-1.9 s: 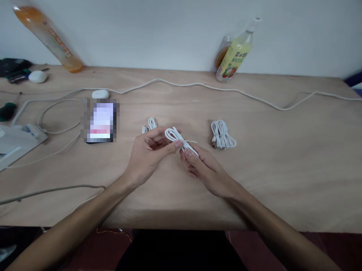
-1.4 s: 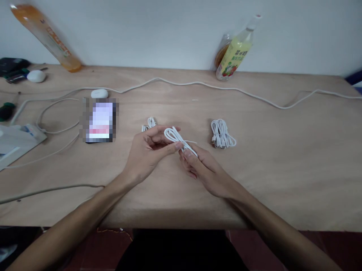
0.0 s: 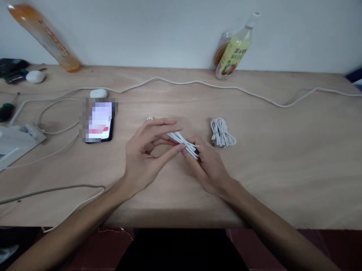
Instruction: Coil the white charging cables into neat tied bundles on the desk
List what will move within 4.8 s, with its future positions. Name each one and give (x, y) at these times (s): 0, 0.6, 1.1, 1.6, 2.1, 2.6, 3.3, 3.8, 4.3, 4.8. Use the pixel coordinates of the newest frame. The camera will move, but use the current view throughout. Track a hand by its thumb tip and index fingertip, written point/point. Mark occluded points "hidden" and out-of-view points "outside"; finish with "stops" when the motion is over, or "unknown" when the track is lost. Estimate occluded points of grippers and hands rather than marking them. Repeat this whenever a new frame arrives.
white coiled charging cable: (183, 143) (183, 144) (182, 144) (185, 150) (188, 151) (189, 153) (185, 144) (182, 146) (188, 148) (188, 148)
left hand: (185, 147)/(183, 131) (181, 144)/(180, 143) (178, 142)/(183, 143) (180, 146)/(183, 146) (183, 146)/(183, 148) (184, 150)/(185, 153) (188, 150)/(185, 135) (188, 152)/(186, 135) (187, 155)/(198, 129) (186, 155)/(195, 122)
right hand: (181, 150)/(178, 149) (182, 152)/(178, 150) (182, 152)/(179, 151) (184, 157)/(176, 156) (186, 157)/(186, 162) (187, 159)/(190, 164) (190, 152)/(187, 153) (190, 156)/(179, 146) (190, 153)/(181, 148) (192, 151)/(185, 149)

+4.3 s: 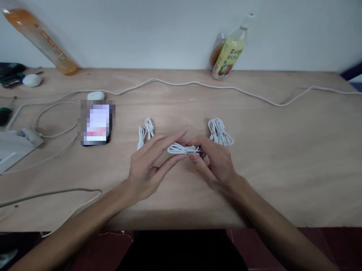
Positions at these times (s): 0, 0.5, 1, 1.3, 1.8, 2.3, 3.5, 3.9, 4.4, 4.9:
left hand: (185, 157)/(193, 131) (183, 157)/(191, 124) (183, 157)/(189, 124) (183, 156)/(190, 125) (182, 157)/(189, 124) (182, 155)/(188, 124) (181, 155)/(191, 126) (186, 158)/(190, 127) (184, 155)/(191, 131) (183, 157)/(185, 126)
right hand: (187, 155)/(179, 149) (189, 153)/(182, 151) (189, 154)/(182, 152) (189, 153)/(181, 151) (189, 154)/(182, 152) (186, 153)/(180, 154) (186, 153)/(184, 154) (188, 154)/(182, 149) (184, 158)/(180, 151) (184, 157)/(184, 153)

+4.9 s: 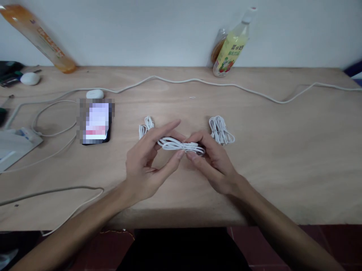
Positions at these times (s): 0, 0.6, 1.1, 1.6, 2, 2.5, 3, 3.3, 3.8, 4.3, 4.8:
white coiled charging cable: (182, 146) (184, 140) (189, 134) (191, 142) (183, 139) (187, 146) (182, 143) (184, 142) (194, 136) (241, 126) (233, 131)
left hand: (184, 155)/(186, 122) (179, 140)/(179, 127) (183, 143)/(180, 137) (195, 151)/(196, 157) (197, 155)/(184, 153) (188, 144)/(189, 157) (194, 154)/(188, 153) (196, 152)/(182, 152) (190, 146)/(183, 149) (187, 151)/(184, 152) (186, 150)/(184, 151)
right hand: (185, 155)/(184, 151) (187, 146)/(187, 148) (196, 133)/(192, 127) (192, 131)/(184, 128) (193, 130)/(186, 134) (193, 128)/(183, 137) (192, 128)/(184, 138) (181, 138)/(178, 144) (188, 131)/(190, 140) (227, 122)/(240, 128) (234, 124)/(234, 132)

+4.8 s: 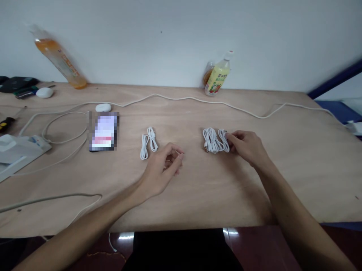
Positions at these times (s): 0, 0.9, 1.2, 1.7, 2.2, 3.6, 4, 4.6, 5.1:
white coiled charging cable: (144, 147) (144, 147) (144, 147) (141, 146) (171, 139) (178, 144) (179, 146) (180, 145) (177, 147)
left hand: (184, 156)/(183, 157) (177, 151)/(178, 153) (150, 133)/(148, 131) (142, 145)/(140, 143) (175, 136)/(173, 138) (184, 138)/(185, 142) (185, 140)/(186, 144) (184, 143)/(181, 143) (184, 140)/(182, 146)
right hand: (225, 135)/(225, 142) (221, 137)/(222, 140) (222, 132)/(223, 134) (185, 144)/(184, 147) (170, 162)/(166, 164) (181, 147)/(179, 142) (182, 147)/(182, 149) (181, 144)/(184, 154) (180, 148)/(179, 149)

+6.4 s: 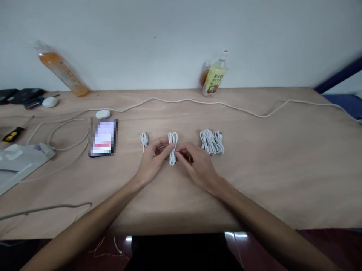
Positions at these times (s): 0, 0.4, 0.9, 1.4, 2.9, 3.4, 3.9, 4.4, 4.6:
left hand: (179, 145)/(175, 146) (180, 148)/(174, 149) (179, 146)/(169, 147) (179, 147)/(167, 146) (179, 148)/(174, 140) (178, 147)/(176, 142) (175, 144)/(172, 138) stops

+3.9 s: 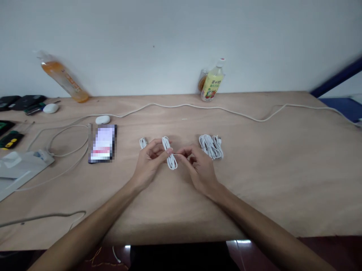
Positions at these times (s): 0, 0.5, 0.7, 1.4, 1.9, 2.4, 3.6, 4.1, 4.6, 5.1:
white coiled charging cable: (169, 153) (171, 153) (171, 152) (170, 152) (171, 154) (171, 154) (166, 153) (169, 157) (165, 158) (155, 152)
left hand: (175, 148)/(172, 142) (178, 151)/(173, 144) (177, 151)/(172, 144) (178, 154)/(172, 144) (177, 155)/(173, 146) (179, 154)/(174, 145) (174, 148)/(178, 144) (179, 152)/(181, 150) (174, 149)/(179, 150) (160, 140)/(165, 141)
right hand: (178, 152)/(177, 157) (177, 154)/(177, 158) (177, 155)/(177, 159) (173, 155)/(175, 161) (173, 157)/(176, 162) (175, 153)/(178, 163) (175, 156)/(174, 160) (174, 159)/(171, 166) (176, 158)/(173, 162) (181, 155)/(179, 159)

